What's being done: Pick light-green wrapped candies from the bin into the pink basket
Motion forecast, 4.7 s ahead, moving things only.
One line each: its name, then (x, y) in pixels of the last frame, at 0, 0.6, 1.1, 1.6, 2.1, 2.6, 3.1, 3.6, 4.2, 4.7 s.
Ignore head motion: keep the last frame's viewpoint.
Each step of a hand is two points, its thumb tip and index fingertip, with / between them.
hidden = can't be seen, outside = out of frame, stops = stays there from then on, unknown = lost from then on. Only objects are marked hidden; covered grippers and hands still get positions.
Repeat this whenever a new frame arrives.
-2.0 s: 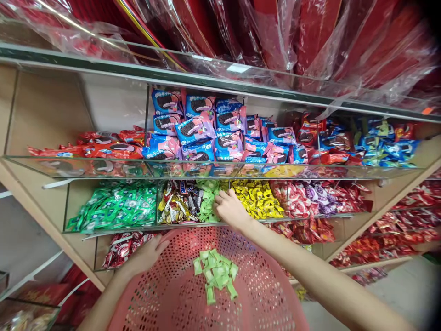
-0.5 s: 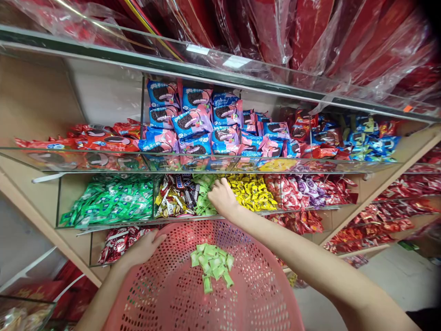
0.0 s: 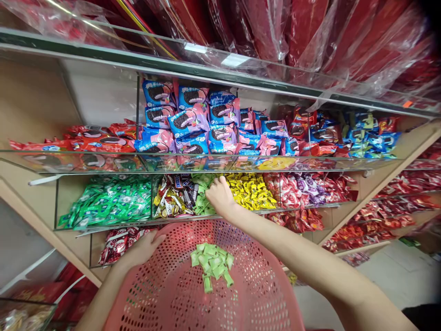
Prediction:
light-green wrapped candy: hidden (215, 198) (215, 231) hidden hidden hidden hidden hidden hidden hidden
right hand: (209, 194)/(211, 198) (216, 195)/(217, 200) (223, 231)/(227, 239) (222, 228)/(225, 234) (209, 189)/(205, 190) (188, 192)/(199, 199) (190, 193)/(195, 199) (193, 190)/(197, 196) (185, 174)/(183, 181) (183, 175)/(184, 178)

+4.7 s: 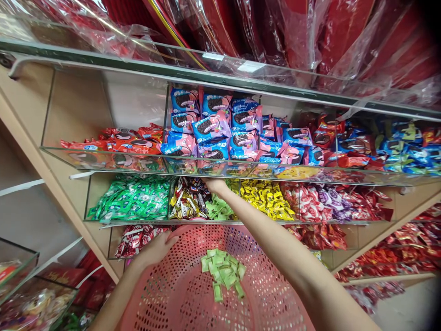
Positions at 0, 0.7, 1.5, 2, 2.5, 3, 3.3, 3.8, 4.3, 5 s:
pink perforated plastic basket: (215, 288) (218, 291) (215, 294) (216, 294) (217, 292) (217, 294) (218, 295) stops
light-green wrapped candy: hidden (214, 191) (238, 241) (237, 255) hidden hidden hidden hidden hidden hidden
light-green wrapped candy: hidden hidden hidden hidden hidden hidden hidden hidden (223, 194) (236, 237)
right hand: (199, 177)/(199, 180) (217, 194)/(215, 195) (242, 249)/(240, 243) (240, 260)/(238, 252) (240, 252)/(239, 251) (216, 198)/(215, 198) (209, 198)/(214, 195) (217, 195)/(216, 194) (225, 197)/(225, 201) (242, 241)/(244, 252)

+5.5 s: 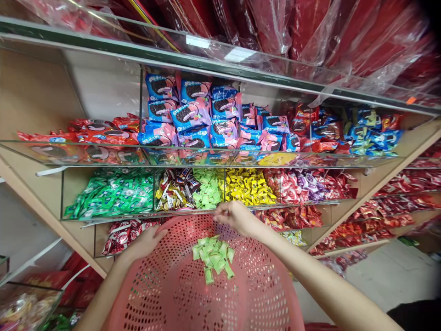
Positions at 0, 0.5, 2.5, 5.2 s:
pink perforated plastic basket: (205, 279) (205, 278) (205, 270) (206, 273)
right hand: (215, 218)/(215, 221) (206, 203)/(204, 196) (202, 183)/(199, 177) (220, 224)/(219, 229)

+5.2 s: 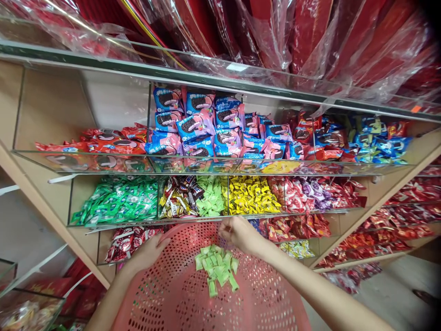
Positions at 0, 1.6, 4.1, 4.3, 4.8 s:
right hand: (224, 233)/(223, 238) (228, 216)/(228, 218) (217, 203)/(219, 205) (216, 203)/(217, 204) (216, 198)/(218, 200)

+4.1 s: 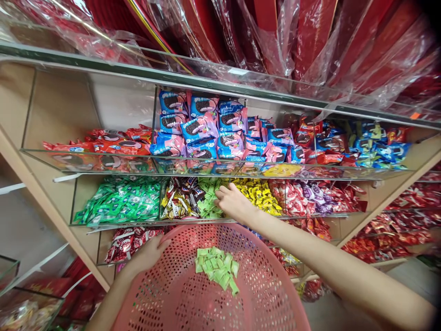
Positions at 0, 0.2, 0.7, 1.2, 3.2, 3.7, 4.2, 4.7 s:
light-green wrapped candy: hidden hidden (217, 196) (220, 211) hidden hidden hidden hidden
light-green wrapped candy: hidden hidden hidden hidden hidden hidden (214, 200) (218, 225)
right hand: (219, 205)/(221, 206) (218, 204)/(219, 206) (218, 200)/(219, 201) (227, 206)/(232, 213) (213, 202)/(215, 205) (214, 197)/(213, 198) (217, 200)/(217, 202) (222, 221)/(217, 217)

